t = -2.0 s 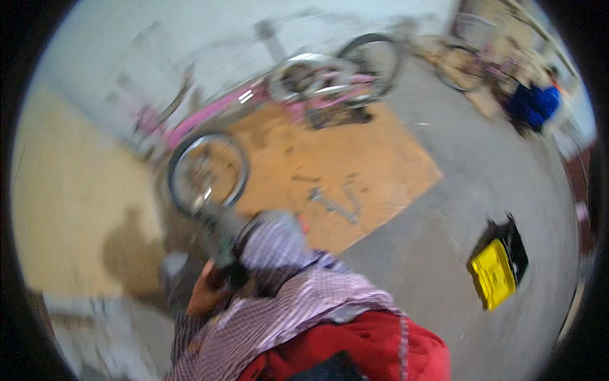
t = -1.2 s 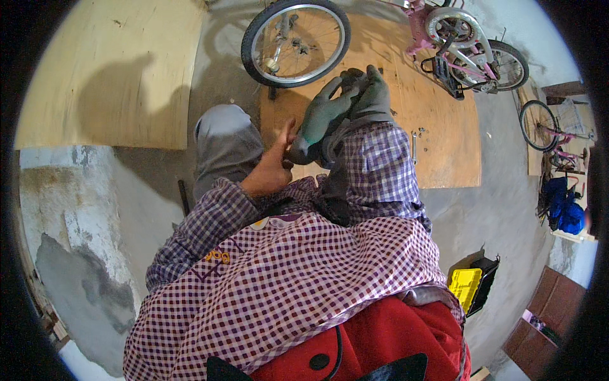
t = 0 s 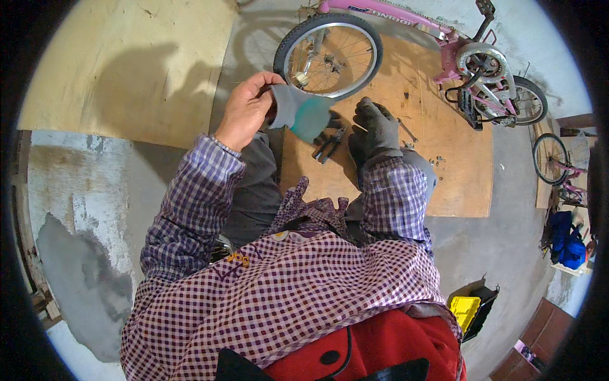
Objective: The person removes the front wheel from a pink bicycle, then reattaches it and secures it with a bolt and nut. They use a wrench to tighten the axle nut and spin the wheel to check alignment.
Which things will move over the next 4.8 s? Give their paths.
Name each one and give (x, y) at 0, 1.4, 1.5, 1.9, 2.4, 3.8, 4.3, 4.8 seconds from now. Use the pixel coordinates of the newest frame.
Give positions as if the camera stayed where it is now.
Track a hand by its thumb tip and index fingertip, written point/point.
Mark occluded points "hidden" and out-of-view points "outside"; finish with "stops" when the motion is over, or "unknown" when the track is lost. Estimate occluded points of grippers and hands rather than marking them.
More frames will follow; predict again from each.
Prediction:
left hand: (274, 94)/(284, 85) (335, 120)/(337, 111) (331, 123)/(334, 114) (314, 131)/(321, 125) (322, 111)/(329, 102) (320, 89)/(334, 90) (286, 83)/(302, 76) (266, 87)/(294, 83)
right hand: (364, 101)/(361, 105) (333, 119)/(331, 129) (333, 120)/(333, 128) (321, 130)/(326, 127) (310, 145)/(315, 138) (287, 163)/(290, 162) (264, 177)/(268, 166) (258, 223)/(259, 208)

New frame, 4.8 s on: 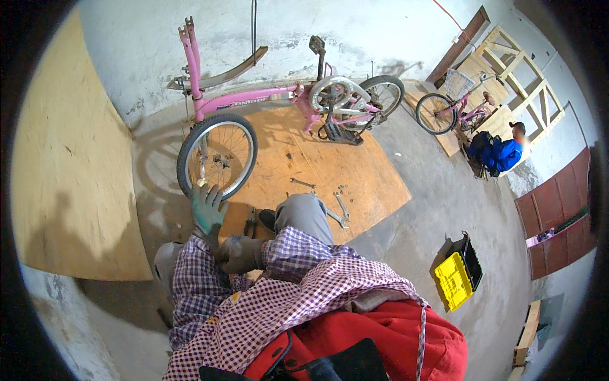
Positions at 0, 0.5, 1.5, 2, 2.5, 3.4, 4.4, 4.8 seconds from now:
black bicycle pedal: (332, 131) (332, 131) (332, 131) (332, 131) (332, 131) (332, 131) (302, 119) (321, 95)
left hand: (195, 189)/(207, 183) (206, 177)/(209, 177) (208, 115)/(205, 113) (213, 98)/(211, 96) (212, 100)/(205, 91) (224, 100)/(218, 89) (221, 103)/(214, 91) (222, 106)/(213, 95)
right hand: (226, 266)/(222, 260) (221, 273)/(217, 262) (212, 104)/(219, 105) (229, 78)/(234, 84) (240, 76)/(245, 76) (325, 96)/(336, 102) (295, 82)/(299, 89) (318, 60)/(319, 63)

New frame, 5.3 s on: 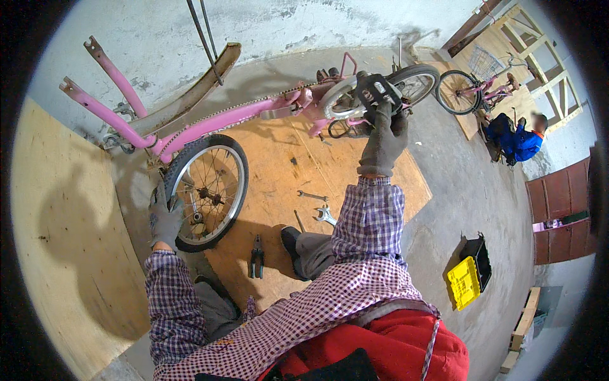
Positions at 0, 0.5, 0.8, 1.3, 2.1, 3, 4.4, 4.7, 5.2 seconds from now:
black bicycle pedal: (379, 93) (312, 147) (316, 131) (325, 154) (324, 152) (318, 124) (313, 146) stops
left hand: (177, 203)/(160, 181) (181, 206)/(163, 184) (179, 201)/(162, 180) (180, 201)/(163, 180) (187, 193)/(170, 174) (185, 189)/(168, 170) (176, 202)/(158, 183) (169, 220)/(154, 204) outside
right hand: (381, 103)/(386, 98) (309, 162)/(316, 160) (322, 133)/(321, 138) (318, 159)/(327, 161) (321, 155)/(325, 158) (338, 117)/(330, 121) (307, 162)/(317, 165) (298, 171)/(315, 163) (293, 335)/(299, 320)

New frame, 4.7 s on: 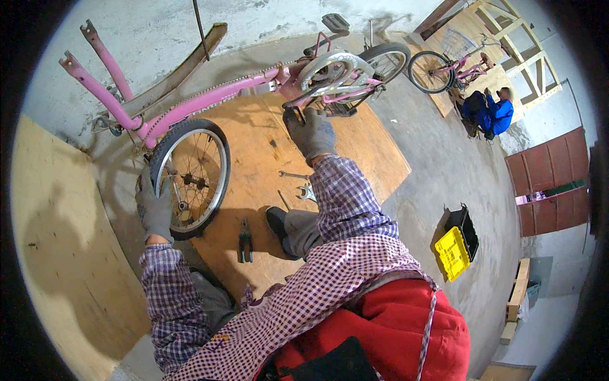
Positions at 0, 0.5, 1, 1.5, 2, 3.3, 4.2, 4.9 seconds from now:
left hand: (165, 183)/(150, 169) (322, 365)/(319, 359) outside unknown
right hand: (289, 122)/(303, 116) (302, 281)/(306, 264) (298, 355)/(295, 342) outside/(270, 379) outside (163, 166)/(166, 160) (149, 141)/(152, 140) (149, 136)/(151, 136)

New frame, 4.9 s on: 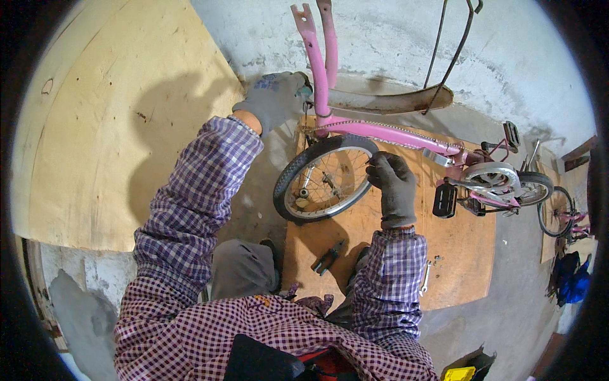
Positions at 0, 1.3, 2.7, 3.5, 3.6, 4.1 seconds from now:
left hand: (302, 97)/(296, 85) (329, 74)/(333, 63) (297, 64)/(303, 59) (281, 106)/(287, 99) (284, 112)/(290, 105) (285, 103)/(286, 86)
right hand: (381, 158)/(377, 155) (401, 146)/(395, 143) (342, 155)/(341, 153) (306, 158)/(310, 156) (307, 160)/(310, 157) (305, 154)/(309, 152)

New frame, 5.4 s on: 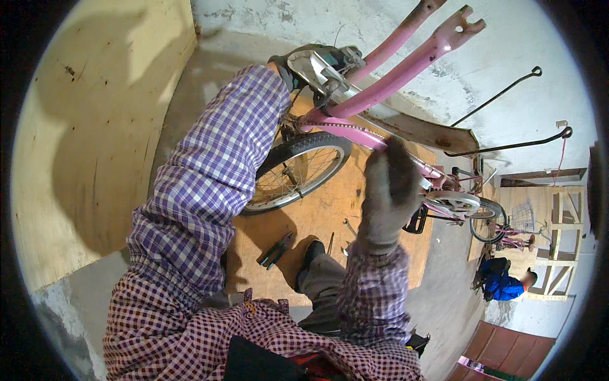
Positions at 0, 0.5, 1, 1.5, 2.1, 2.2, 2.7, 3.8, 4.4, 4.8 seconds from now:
pink bicycle without front wheel: (379, 142) (360, 147) (334, 89) (337, 138) (346, 142) (343, 140) (329, 131) stops
left hand: (343, 54)/(351, 55) (335, 85)/(347, 71) (314, 31)/(319, 33) (315, 53)/(317, 55) (325, 71)/(333, 58) (317, 60)/(328, 54) (307, 56)/(319, 50) (311, 67)/(325, 56) (311, 63)/(327, 53) (308, 62)/(320, 56)
right hand: (372, 157)/(393, 140) (395, 26)/(387, 26) outside (362, 2)/(362, 4) (381, 0)/(379, 4) (379, 1)/(380, 3) outside outside/(354, 3) outside outside

